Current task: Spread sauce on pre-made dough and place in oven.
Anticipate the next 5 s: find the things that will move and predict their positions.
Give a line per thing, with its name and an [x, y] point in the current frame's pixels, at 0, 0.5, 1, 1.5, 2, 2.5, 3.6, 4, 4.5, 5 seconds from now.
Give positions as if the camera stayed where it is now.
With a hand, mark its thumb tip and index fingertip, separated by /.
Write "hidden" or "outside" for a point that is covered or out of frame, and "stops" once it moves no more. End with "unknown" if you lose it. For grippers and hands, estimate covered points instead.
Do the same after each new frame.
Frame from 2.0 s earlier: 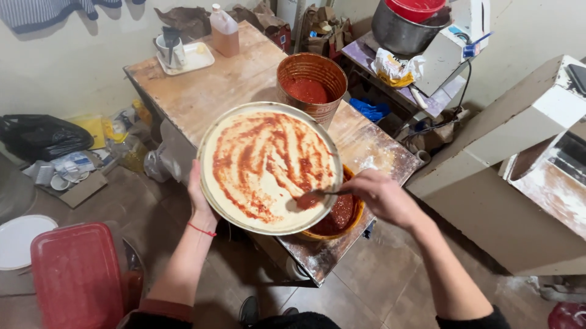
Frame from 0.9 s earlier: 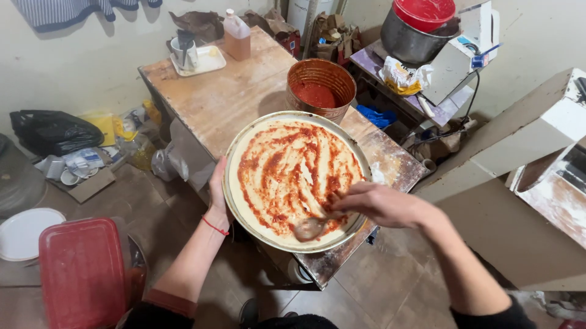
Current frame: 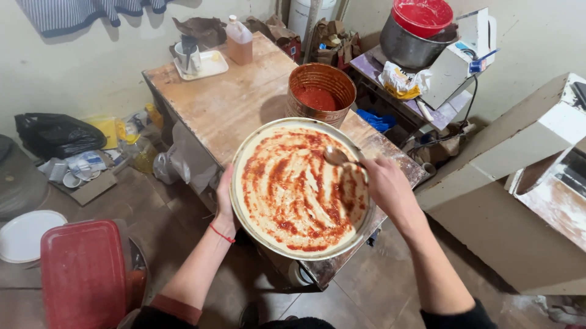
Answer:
round metal pizza pan with sauced dough: [303, 188] [283, 171] [290, 178] [299, 182] [251, 162] [270, 151] [282, 168] [281, 169] [284, 167] [301, 166]
metal spoon: [353, 163] [327, 212] [312, 210] [308, 188] [367, 192] hidden hidden hidden hidden hidden
left hand: [229, 164]/[257, 158] [210, 171]/[232, 158] [216, 170]/[242, 160] [226, 172]/[250, 164] [202, 192]/[214, 173] [258, 209]/[261, 188] [235, 203]/[246, 179] [235, 204]/[244, 179] [235, 202]/[247, 178] [248, 195]/[261, 174]
right hand: [365, 174]/[360, 163] [346, 216]/[336, 205] [331, 212]/[319, 202] [322, 197]/[312, 185] [380, 199]/[376, 194] [339, 189]/[331, 178] [340, 207]/[344, 203] [344, 201]/[347, 204] [360, 202]/[352, 198] [381, 218]/[372, 202]

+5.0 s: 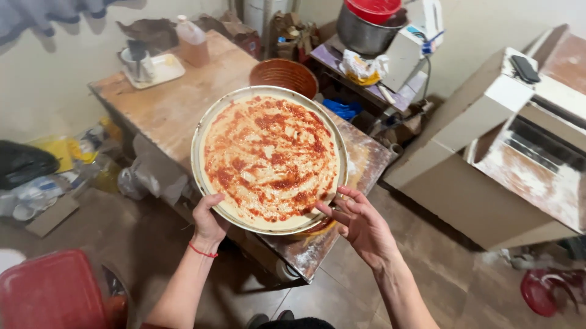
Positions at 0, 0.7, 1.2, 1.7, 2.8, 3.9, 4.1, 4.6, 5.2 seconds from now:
round metal pizza pan with sauced dough: [269, 160] [454, 158] outside outside hidden hidden hidden hidden hidden
left hand: [219, 196]/[231, 173] [396, 148]/[414, 138] outside outside unknown
right hand: [351, 201]/[341, 188] [559, 229]/[549, 211] outside unknown

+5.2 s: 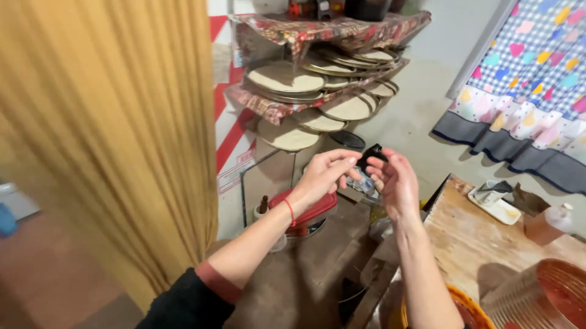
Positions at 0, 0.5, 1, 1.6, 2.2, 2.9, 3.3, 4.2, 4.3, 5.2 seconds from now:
round pizza pan with stained rim and dough: [374, 56] [374, 56] [368, 78] [406, 86] [435, 194] [439, 239] [446, 247] [447, 259] [448, 264] [447, 288]
left hand: [352, 159]/[360, 157] [381, 101]/[374, 97] [375, 90]/[370, 90] [385, 116]/[383, 119] [379, 172]/[398, 186] [381, 240]/[395, 243] [386, 247]/[401, 249] [391, 231]/[413, 252] [393, 237]/[414, 258] [394, 249]/[412, 270]
right hand: [394, 158]/[384, 152] [411, 102]/[408, 104] [394, 79]/[390, 87] [439, 114]/[445, 112] [526, 275]/[541, 272] [455, 314]/[464, 318] [485, 326]/outside [430, 276]/[462, 256] [402, 266]/[433, 245] [446, 282]/[484, 273]

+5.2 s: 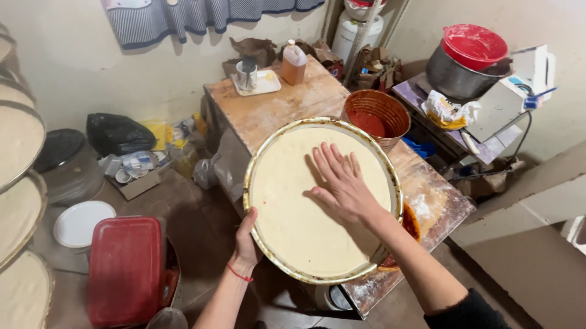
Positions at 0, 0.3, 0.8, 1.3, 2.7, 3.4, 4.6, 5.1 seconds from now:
metal spoon: [410, 246] [410, 246] [410, 246] [410, 246] [390, 210] [403, 213] [346, 177] [367, 165]
round pizza pan with stained rim and dough: [322, 200] [320, 199] [314, 193] [304, 191] [281, 196] [296, 206] [346, 211] [354, 211]
left hand: [251, 209]/[272, 196] [255, 210]/[272, 198] [257, 212]/[271, 199] [250, 213]/[261, 197] [208, 213]/[230, 192] [231, 207]/[253, 194] [267, 190]/[298, 184] [276, 184]/[308, 180]
right hand: [311, 190]/[316, 151] [330, 183]/[335, 148] [322, 179]/[340, 150] [357, 185]/[372, 156] [395, 219]/[390, 207] [421, 225]/[411, 213] [371, 185]/[359, 173] [375, 178]/[362, 167]

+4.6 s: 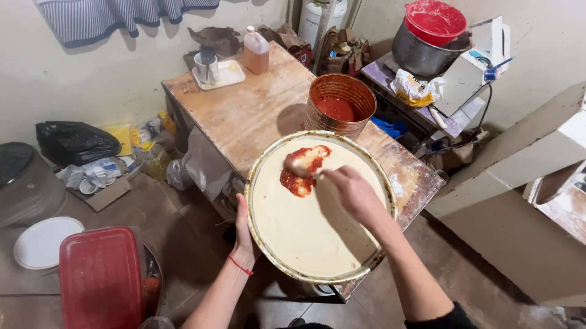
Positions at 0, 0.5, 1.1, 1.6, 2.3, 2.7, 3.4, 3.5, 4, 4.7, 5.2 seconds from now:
metal spoon: [316, 175] [335, 161] [337, 193] [338, 197] [308, 203] [349, 166] [376, 224] [365, 228] [384, 220] [366, 180] [344, 150]
round pizza pan with stained rim and dough: [320, 207] [328, 206] [328, 194] [330, 188] [344, 196] [335, 195] [259, 178] [260, 178] [273, 180] [298, 202] [316, 225]
left hand: [238, 195]/[271, 183] [245, 187]/[280, 178] [245, 160]/[283, 158] [249, 145]/[285, 145] [263, 146]/[301, 150] [257, 146]/[297, 149] [183, 184]/[210, 166] [184, 186]/[209, 166] [202, 184]/[227, 166] [212, 184]/[248, 174] [233, 184]/[270, 184]
right hand: [343, 178]/[331, 167] [346, 171]/[333, 161] [358, 202]/[342, 195] [354, 200]/[342, 194] [332, 203]/[320, 197] [373, 169]/[362, 161] [388, 224]/[378, 220] [375, 233]/[365, 229] [394, 225]/[387, 215] [398, 177]/[386, 173] [358, 150]/[347, 143]

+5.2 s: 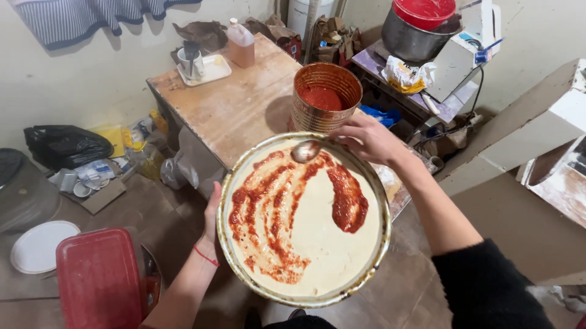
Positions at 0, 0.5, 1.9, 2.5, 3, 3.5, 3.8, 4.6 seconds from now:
metal spoon: [326, 143] [355, 172] [338, 192] [327, 217] [323, 157] [326, 174] [331, 232] [340, 225]
round pizza pan with stained rim and dough: [303, 219] [279, 195] [282, 196] [279, 194] [290, 197] stops
left hand: [215, 183]/[254, 181] [188, 185]/[226, 171] [188, 180]/[228, 167] [188, 177]/[227, 167] [198, 175]/[239, 167] [198, 172]/[238, 165] [199, 167]/[239, 162] [203, 169]/[241, 164]
right hand: [343, 141]/[331, 134] [375, 174]/[360, 168] [356, 187]/[341, 184] [345, 209]/[328, 201] [343, 167]/[329, 150] [351, 182]/[329, 171] [345, 226]/[328, 222] [356, 223]/[342, 224]

